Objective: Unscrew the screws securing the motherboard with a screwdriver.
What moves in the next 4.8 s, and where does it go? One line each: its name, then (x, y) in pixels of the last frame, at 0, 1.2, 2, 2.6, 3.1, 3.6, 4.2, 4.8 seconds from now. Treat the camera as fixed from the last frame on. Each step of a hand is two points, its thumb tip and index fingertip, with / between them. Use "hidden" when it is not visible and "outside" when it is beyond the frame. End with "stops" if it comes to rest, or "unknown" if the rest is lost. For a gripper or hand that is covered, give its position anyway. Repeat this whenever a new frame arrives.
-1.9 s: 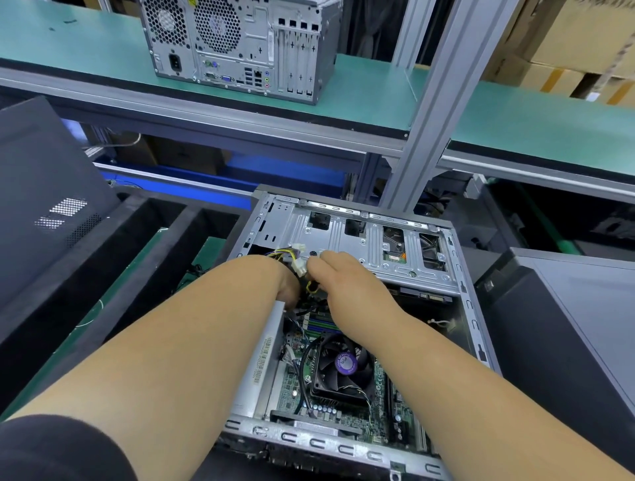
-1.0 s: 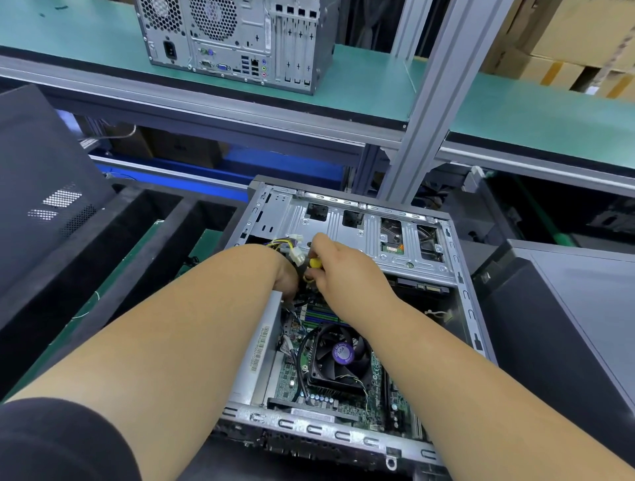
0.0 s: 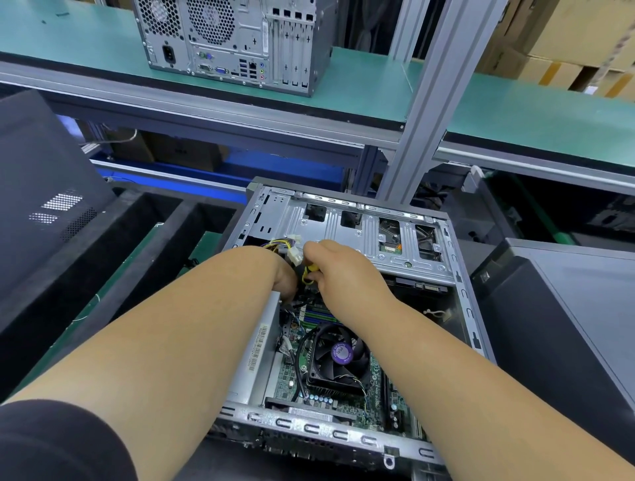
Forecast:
right hand: (325, 273)/(303, 257) (309, 267)/(315, 258) (311, 269)/(310, 258) (308, 272)/(307, 260) (308, 273)/(309, 259) (310, 271)/(315, 260) (315, 271)/(313, 257) (305, 273)/(308, 260)

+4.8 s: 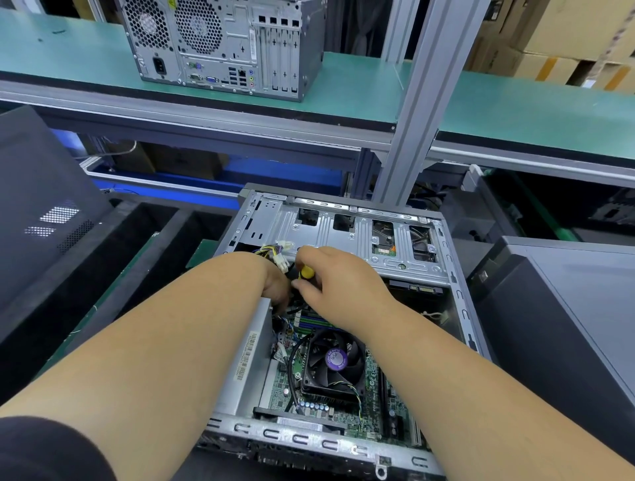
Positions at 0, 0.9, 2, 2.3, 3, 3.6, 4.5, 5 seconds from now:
yellow and black screwdriver: (307, 273) (304, 272) (308, 272) (309, 272) (316, 278) (326, 272) (350, 241) (226, 173)
left hand: (282, 305)/(277, 298) (284, 309)/(284, 296) (279, 308)/(278, 300) (279, 306)/(275, 301) (276, 308)/(274, 300) (294, 312)/(286, 290) (301, 290)/(294, 312) (161, 215)/(145, 247)
right hand: (296, 278)/(299, 265) (303, 276)/(300, 264) (304, 277)/(307, 265) (295, 273)/(306, 264) (302, 279)/(307, 270) (329, 258)/(332, 262) (364, 217)/(365, 232) (244, 143)/(245, 163)

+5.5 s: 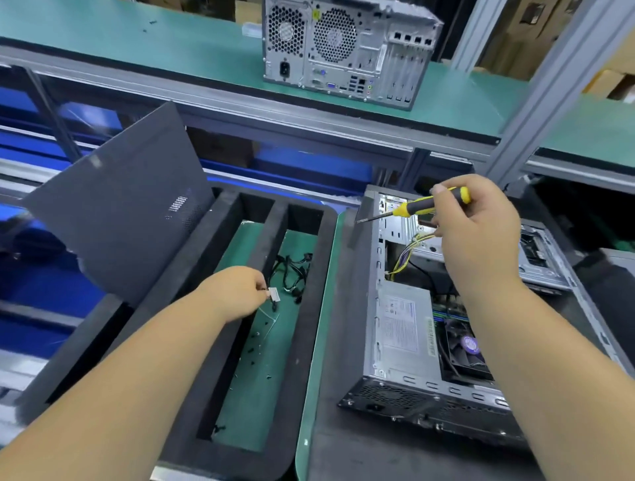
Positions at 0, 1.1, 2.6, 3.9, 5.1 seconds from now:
yellow and black screwdriver: (415, 206) (494, 307) (454, 349) (458, 355) (454, 358)
left hand: (267, 289)/(263, 293) (448, 279)/(461, 281) (429, 270)/(437, 272) (429, 266)/(439, 268) (428, 265)/(437, 267)
right hand: (439, 186)/(434, 195) (490, 294)/(492, 292) (454, 355)/(447, 347) (455, 349)/(443, 347) (459, 366)/(437, 354)

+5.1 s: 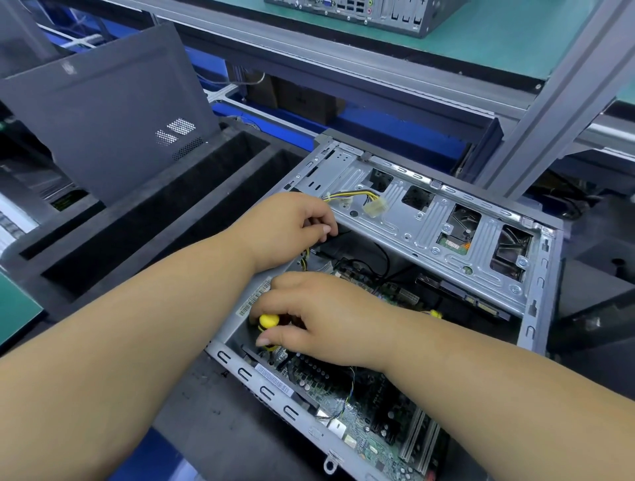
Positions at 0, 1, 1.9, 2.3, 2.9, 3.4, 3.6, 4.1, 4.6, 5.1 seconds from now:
yellow and black screwdriver: (268, 329) (280, 330) (282, 331) (281, 329) (290, 326) (281, 327) (281, 328) (283, 334) (284, 331) (280, 327)
right hand: (258, 338)/(256, 319) (267, 337)/(265, 317) (272, 335)/(275, 314) (292, 322)/(271, 307) (271, 343)/(277, 314) (269, 335)/(274, 304) (288, 324)/(270, 314) (286, 335)/(269, 326) (283, 328)/(273, 317) (290, 318)/(262, 304)

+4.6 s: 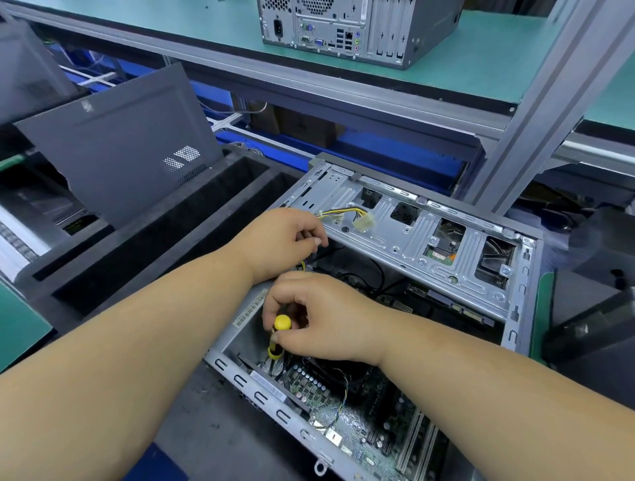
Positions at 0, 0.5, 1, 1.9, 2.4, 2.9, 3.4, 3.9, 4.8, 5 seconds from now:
right hand: (277, 336)/(268, 326) (283, 327)/(257, 314) (276, 329)/(264, 308) (290, 327)/(256, 316) (277, 331)/(259, 321) (268, 337)/(261, 312) (264, 338)/(260, 317) (290, 335)/(267, 327) (276, 337)/(282, 320) (272, 338)/(276, 319)

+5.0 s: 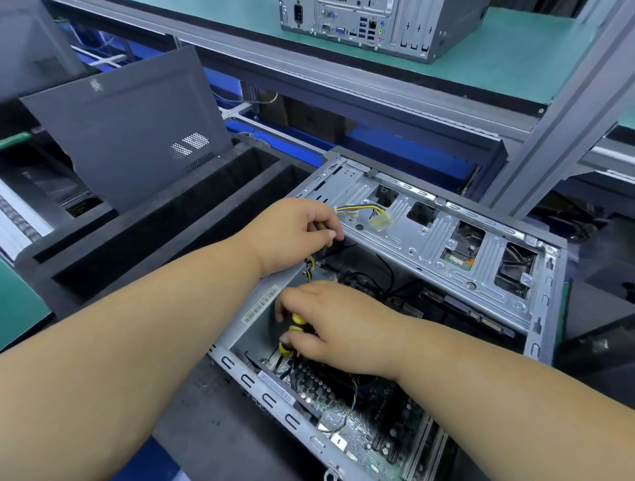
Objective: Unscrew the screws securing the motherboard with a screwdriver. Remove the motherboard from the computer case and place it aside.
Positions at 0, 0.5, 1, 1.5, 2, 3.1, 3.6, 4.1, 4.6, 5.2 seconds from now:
yellow and black screwdriver: (292, 335) (295, 329) (291, 327) (332, 271) (370, 195) (299, 207) (410, 239) outside (520, 450) hidden
left hand: (331, 234)/(343, 238) (331, 233)/(344, 237) (331, 233)/(343, 236) (332, 230)/(341, 233) (288, 217)/(303, 228) (193, 208)/(194, 212) (336, 254)/(348, 259) (423, 322)/(439, 329) (382, 318)/(397, 323) (356, 308)/(365, 309)
right hand: (281, 336)/(285, 317) (277, 338)/(287, 316) (279, 325)/(284, 314) (335, 252)/(335, 253) (405, 164)/(398, 175) (326, 197)/(325, 205) (445, 262)/(431, 266) (610, 417)/outside outside/(542, 472) outside

